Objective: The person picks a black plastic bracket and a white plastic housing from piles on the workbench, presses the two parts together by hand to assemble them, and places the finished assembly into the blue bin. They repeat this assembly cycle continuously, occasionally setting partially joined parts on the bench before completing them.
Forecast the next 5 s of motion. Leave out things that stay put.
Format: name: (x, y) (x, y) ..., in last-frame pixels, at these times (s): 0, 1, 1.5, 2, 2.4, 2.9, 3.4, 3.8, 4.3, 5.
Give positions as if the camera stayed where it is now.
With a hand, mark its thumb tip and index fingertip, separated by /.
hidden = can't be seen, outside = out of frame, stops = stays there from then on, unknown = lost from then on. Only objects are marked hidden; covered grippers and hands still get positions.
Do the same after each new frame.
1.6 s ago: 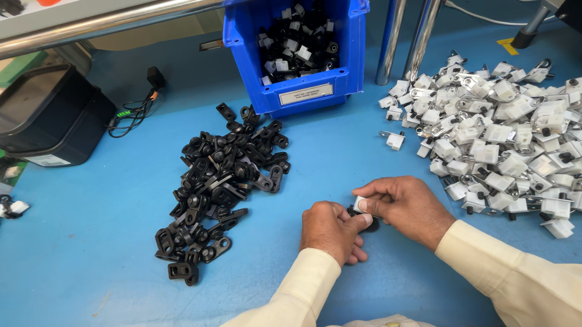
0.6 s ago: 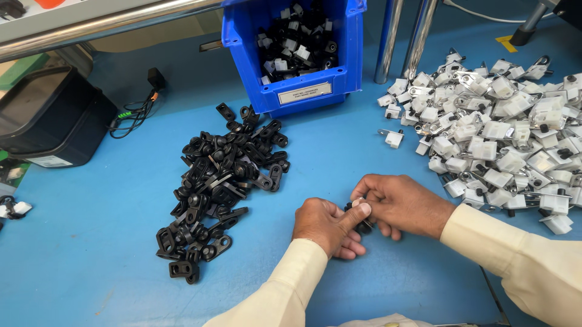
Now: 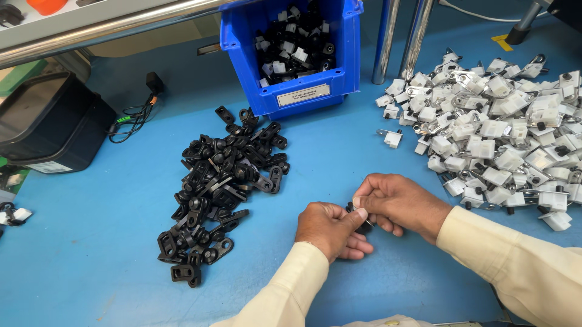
black plastic bracket: (361, 223) (360, 221) (355, 223) (360, 218) (371, 213) (368, 216) (364, 214) (366, 214) (373, 219) (378, 213)
white plastic housing: (358, 207) (353, 214) (362, 222) (356, 220) (368, 213) (362, 214) (360, 211) (360, 211) (373, 220) (385, 211)
left hand: (363, 210)/(359, 226) (361, 224)/(354, 210) (367, 233)/(358, 216) (360, 228)/(352, 213) (371, 224)/(365, 207) (368, 225)/(358, 209) (367, 222)/(356, 204) (369, 219)/(354, 206) (367, 215)/(368, 216) (386, 214)/(378, 217)
right hand: (358, 201)/(359, 207) (360, 202)/(370, 225) (371, 214)/(370, 227) (376, 217)/(374, 230) (379, 213)/(379, 228) (377, 213)/(372, 235) (380, 213)/(375, 230) (382, 213)/(376, 226) (387, 203)/(379, 210) (397, 198)/(392, 216)

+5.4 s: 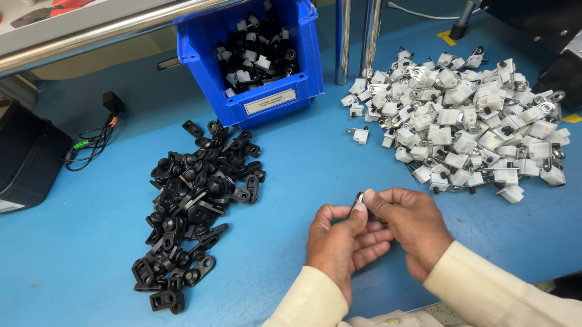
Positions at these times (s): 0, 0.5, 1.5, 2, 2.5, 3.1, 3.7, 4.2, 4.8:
black plastic bracket: (357, 202) (354, 212) (356, 215) (360, 211) (348, 226) (295, 121) (323, 128) (267, 99) (299, 138)
white plastic housing: (359, 201) (358, 212) (349, 211) (345, 213) (336, 224) (278, 134) (267, 118) (258, 106) (291, 142)
white plastic housing: (360, 135) (360, 135) (360, 135) (360, 135) (360, 135) (353, 137) (363, 177) stops
black plastic bracket: (240, 194) (240, 194) (240, 194) (240, 194) (240, 194) hidden hidden (257, 189) (258, 192)
black plastic bracket: (252, 188) (252, 188) (252, 188) (252, 188) (252, 188) hidden hidden (254, 206) (312, 224)
left hand: (359, 206)/(357, 213) (366, 212)/(356, 215) (349, 209)/(346, 218) (349, 214)/(346, 215) (340, 239)/(332, 228) (233, 196)/(238, 180) (248, 194)/(251, 178) (252, 194)/(246, 195) (250, 191)/(247, 195)
right hand: (368, 193)/(366, 210) (362, 193)/(365, 206) (364, 216)/(355, 201) (361, 220)/(353, 206) (353, 231)/(350, 222) (353, 141)/(344, 129) (325, 135)/(325, 116) (296, 111)/(295, 98) (314, 211)/(304, 198)

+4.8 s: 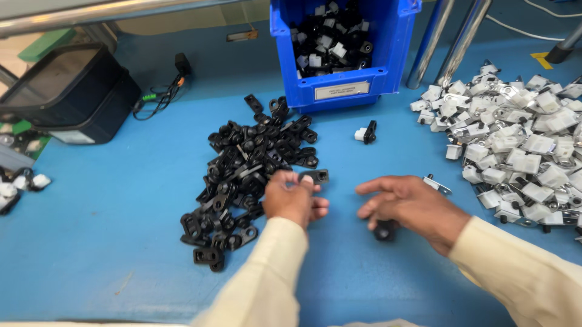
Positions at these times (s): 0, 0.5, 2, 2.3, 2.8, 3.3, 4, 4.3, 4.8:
white plastic housing: (435, 184) (435, 184) (425, 199) (426, 200) (427, 203) (441, 219) (438, 228) (435, 229) (433, 234)
black plastic bracket: (315, 176) (341, 218) (353, 232) (367, 257) (372, 260) (432, 239) (432, 242) stops
left hand: (310, 174)/(305, 176) (332, 216)/(331, 209) (350, 235)/(331, 235) (371, 281)/(360, 259) (382, 262)/(366, 246) (421, 227)/(413, 224) (427, 234)/(412, 221) (421, 234)/(409, 239) (414, 220)/(411, 231)
right hand: (371, 208)/(359, 193) (366, 146)/(355, 121) (415, 212)/(420, 189) (427, 207)/(428, 191) (422, 207)/(429, 189) (443, 228)/(440, 213) (434, 234)/(438, 216) (429, 235)/(434, 216) (435, 244)/(430, 225)

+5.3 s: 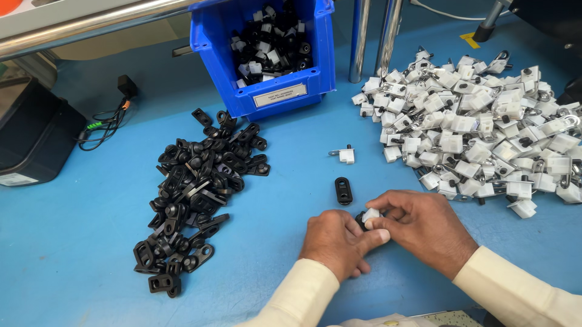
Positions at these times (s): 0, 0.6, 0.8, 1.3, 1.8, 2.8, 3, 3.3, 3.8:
white plastic housing: (371, 216) (369, 213) (369, 215) (370, 214) (371, 210) (354, 224) stops
black plastic bracket: (363, 222) (371, 231) (371, 232) (371, 229) (368, 228) (359, 231) (361, 231) (350, 219) (345, 226)
left hand: (386, 234)/(362, 244) (363, 222)/(363, 236) (362, 221)/(364, 234) (379, 228)/(369, 241) (373, 232)/(371, 242) (357, 240)/(352, 213) (356, 243)/(346, 218) (353, 242)/(346, 218) (355, 245)/(336, 215)
right hand: (372, 223)/(371, 208) (367, 217)/(365, 206) (371, 221)/(367, 202) (368, 215)/(364, 208) (366, 210)/(374, 212) (361, 215)/(369, 236) (366, 220)/(364, 234) (368, 227)/(363, 231) (350, 223)/(357, 223)

